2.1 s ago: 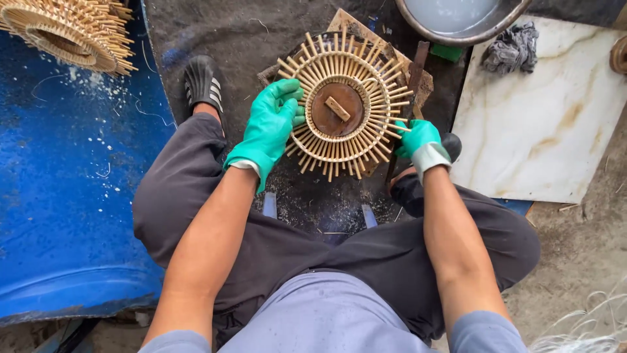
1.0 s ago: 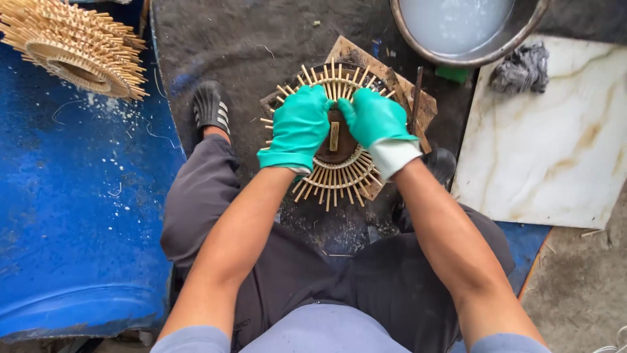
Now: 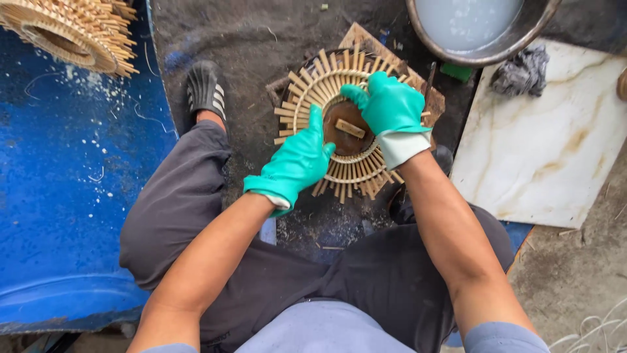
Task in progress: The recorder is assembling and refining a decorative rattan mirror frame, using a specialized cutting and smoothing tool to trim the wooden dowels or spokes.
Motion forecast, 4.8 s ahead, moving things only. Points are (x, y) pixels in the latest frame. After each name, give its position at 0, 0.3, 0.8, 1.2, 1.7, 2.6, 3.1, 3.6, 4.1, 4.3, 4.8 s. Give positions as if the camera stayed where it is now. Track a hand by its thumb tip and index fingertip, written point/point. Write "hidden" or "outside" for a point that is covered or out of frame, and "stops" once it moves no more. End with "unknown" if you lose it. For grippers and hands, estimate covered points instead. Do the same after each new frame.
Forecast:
rattan sunburst mirror frame: (345, 126) (352, 120) (334, 119) (346, 106) (338, 112) (340, 106) (344, 118) (344, 115) (343, 122) (346, 121) (352, 115)
brown wooden disc with handle: (349, 128) (348, 127) (337, 129) (349, 115) (342, 122) (346, 113) (349, 126) (349, 122) (346, 127) (349, 126) (355, 121)
left hand: (328, 146)/(308, 107) (301, 108)/(298, 94) (329, 114)/(338, 81) (335, 108)/(339, 75) (307, 103)/(309, 88) (301, 122)/(301, 102) (322, 111)/(329, 76) (315, 110)/(323, 86) (329, 151)/(302, 104) (334, 150)/(306, 105) (298, 113)/(298, 86)
right hand: (347, 87)/(377, 93) (441, 47)/(427, 66) (354, 114)/(371, 135) (364, 82)/(382, 100) (391, 64)/(402, 91) (392, 52)/(399, 54) (371, 111)/(378, 141) (386, 88)/(397, 108) (329, 101)/(354, 92) (330, 101)/(355, 92) (449, 48)/(433, 55)

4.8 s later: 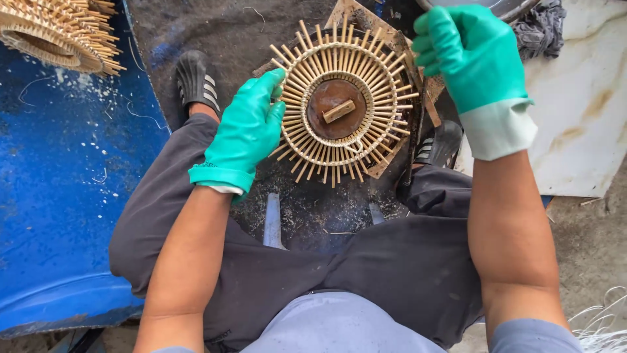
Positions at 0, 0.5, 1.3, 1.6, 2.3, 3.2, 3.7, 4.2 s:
rattan sunburst mirror frame: (339, 103) (334, 109) (344, 108) (342, 106) (338, 105) (339, 72) (340, 90) (336, 91)
left hand: (282, 105)/(280, 76) (317, 136)/(302, 80) (296, 106)/(298, 79) (300, 112)/(303, 78) (274, 97)/(251, 65) (270, 58)/(290, 60) (285, 98)/(281, 75) (285, 97)/(278, 85)
right hand: (433, 22)/(418, 31) (340, 74)/(367, 88) (432, 27)/(416, 64) (390, 70)/(397, 107) (430, 46)/(430, 74) (396, 140)/(391, 114) (411, 103)/(412, 90) (383, 95)/(392, 94)

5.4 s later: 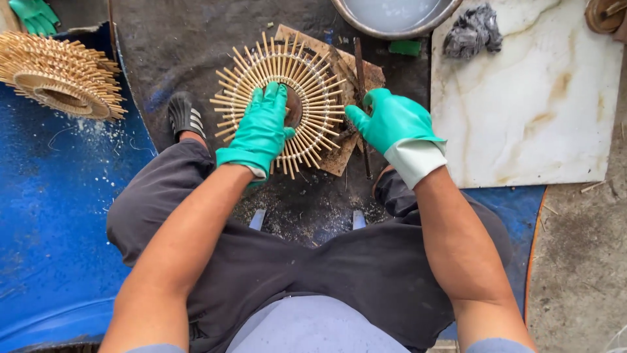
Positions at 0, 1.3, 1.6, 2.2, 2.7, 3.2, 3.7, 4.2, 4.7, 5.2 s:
rattan sunburst mirror frame: (280, 105) (292, 108) (296, 108) (299, 111) (290, 115) (274, 89) (287, 126) (285, 119) (290, 132) (294, 131)
brown wooden disc with handle: (288, 109) (292, 108) (293, 109) (298, 115) (292, 118) (264, 90) (281, 137) (261, 123) (269, 127) (276, 130)
left hand: (291, 132)/(279, 84) (314, 132)/(307, 90) (316, 133)/(311, 90) (319, 134)/(303, 87) (296, 118)/(287, 101) (264, 87)/(258, 80) (191, 97)/(227, 101) (228, 94)/(215, 88) (260, 71)/(254, 71) (269, 78)/(257, 69)
right hand: (348, 111)/(372, 102) (331, 94)/(351, 101) (334, 94)/(356, 98) (340, 99)/(360, 110) (383, 58)/(399, 61) (391, 77)/(405, 69) (353, 92)/(351, 94) (331, 73)/(354, 65) (277, 79)/(296, 73) (286, 78)/(304, 72)

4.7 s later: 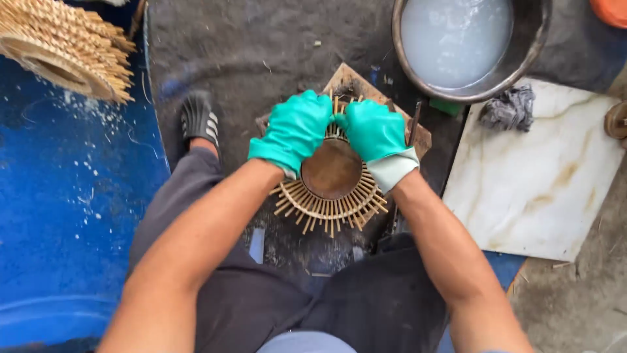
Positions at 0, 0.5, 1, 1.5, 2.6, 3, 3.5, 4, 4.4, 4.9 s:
left hand: (324, 102)/(316, 99) (329, 110)/(319, 98) (318, 115)/(305, 109) (317, 121)/(300, 111) (323, 164)/(300, 110) (317, 161)/(293, 119) (318, 167)/(297, 118) (301, 144)/(287, 114) (277, 144)/(261, 138) (316, 151)/(292, 107)
right hand: (334, 111)/(354, 111) (344, 113)/(363, 112) (332, 120)/(357, 118) (375, 111)/(396, 122) (354, 117)/(380, 119) (385, 100)/(397, 121) (374, 102)/(396, 109) (456, 87)/(449, 111) (480, 86)/(461, 104) (427, 106)/(429, 128)

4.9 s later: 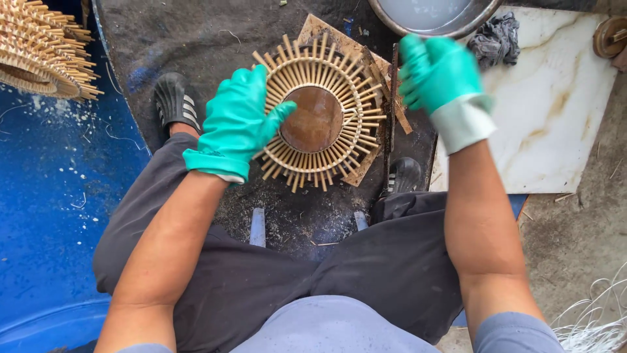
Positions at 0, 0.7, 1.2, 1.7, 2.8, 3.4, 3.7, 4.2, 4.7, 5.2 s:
rattan sunburst mirror frame: (312, 114) (310, 121) (299, 104) (298, 105) (304, 108) (307, 109) (311, 106) (312, 108) (309, 105) (317, 103)
brown wooden disc with handle: (311, 120) (312, 125) (305, 104) (313, 104) (316, 105) (317, 111) (320, 107) (322, 110) (320, 108) (324, 106)
long dark metal blade: (391, 118) (391, 118) (384, 110) (470, 168) (407, 246) (473, 232) (433, 175) (393, 213) (388, 209) (440, 105)
left hand: (293, 111)/(262, 67) (316, 135)/(283, 72) (314, 133)/(294, 74) (323, 137)/(318, 77) (324, 138)/(330, 79) (322, 143)/(331, 88) (324, 140)/(317, 78) (322, 140)/(320, 77) (323, 142)/(318, 78) (323, 142)/(321, 85)
right hand: (401, 41)/(407, 69) (385, 72)/(390, 94) (375, 126)/(392, 125) (456, 151)/(442, 148) (370, 180)/(362, 169) (419, 170)/(402, 160) (443, 175)/(419, 152) (390, 197)/(388, 170) (390, 193)/(388, 169) (416, 106)/(421, 106)

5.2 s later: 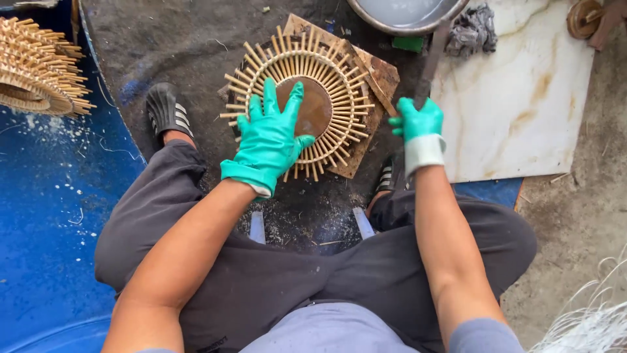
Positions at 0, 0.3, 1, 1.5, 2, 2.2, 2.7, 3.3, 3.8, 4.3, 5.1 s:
rattan sunburst mirror frame: (299, 103) (301, 100) (289, 92) (284, 99) (287, 95) (288, 100) (287, 101) (287, 101) (282, 99) (285, 102) (287, 102)
brown wooden disc with handle: (307, 106) (308, 106) (287, 88) (294, 104) stops
long dark metal blade: (422, 93) (407, 88) (387, 84) (384, 88) (387, 177) (376, 189) (368, 193) (415, 98) (387, 95) stops
flat wooden stick: (375, 86) (376, 79) (362, 106) (384, 97) (361, 169) (357, 177) (352, 188) (405, 113) (380, 108) (380, 104) (381, 102)
left hand: (310, 141)/(301, 86) (308, 144)/(308, 87) (334, 114)/(323, 94) (304, 138)/(289, 76) (306, 137)/(291, 76) (306, 139)/(293, 77) (307, 141)/(295, 80) (305, 140)/(290, 80) (299, 141)/(289, 82) (300, 142)/(282, 82) (299, 140)/(286, 78)
right hand: (400, 97)/(405, 97) (391, 90)/(395, 95) (373, 105)/(378, 100) (370, 97)/(387, 91) (378, 161)/(384, 130) (370, 174)/(373, 148) (365, 177)/(366, 152) (387, 110)/(411, 78) (365, 105)/(384, 84) (366, 99)/(384, 79) (366, 97)/(382, 81)

